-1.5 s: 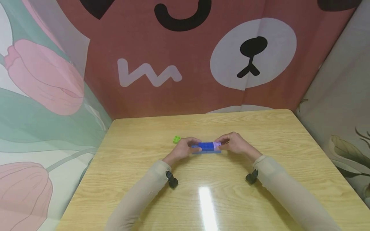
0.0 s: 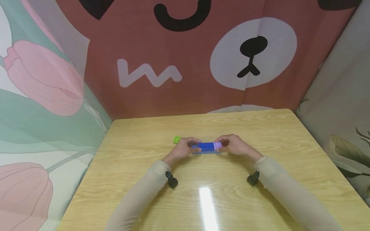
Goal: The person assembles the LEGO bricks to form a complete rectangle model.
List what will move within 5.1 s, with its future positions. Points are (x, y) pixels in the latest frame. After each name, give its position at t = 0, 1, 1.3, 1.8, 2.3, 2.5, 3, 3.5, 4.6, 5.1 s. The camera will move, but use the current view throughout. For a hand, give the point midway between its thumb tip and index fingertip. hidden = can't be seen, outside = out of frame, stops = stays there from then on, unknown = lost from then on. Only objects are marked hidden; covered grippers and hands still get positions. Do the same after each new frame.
left hand: (203, 146) (198, 144) (195, 142) (189, 137) (182, 135) (180, 135) (178, 136) (179, 139) stops

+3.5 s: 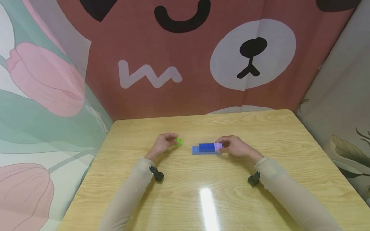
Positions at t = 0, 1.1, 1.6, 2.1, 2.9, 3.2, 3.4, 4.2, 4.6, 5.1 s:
small lime green LEGO brick: (179, 141) (179, 141) (180, 141) (184, 142) (192, 145) (194, 146) stops
left hand: (180, 140) (181, 141) (181, 140) (185, 141) (193, 144) (195, 146) (196, 146) stops

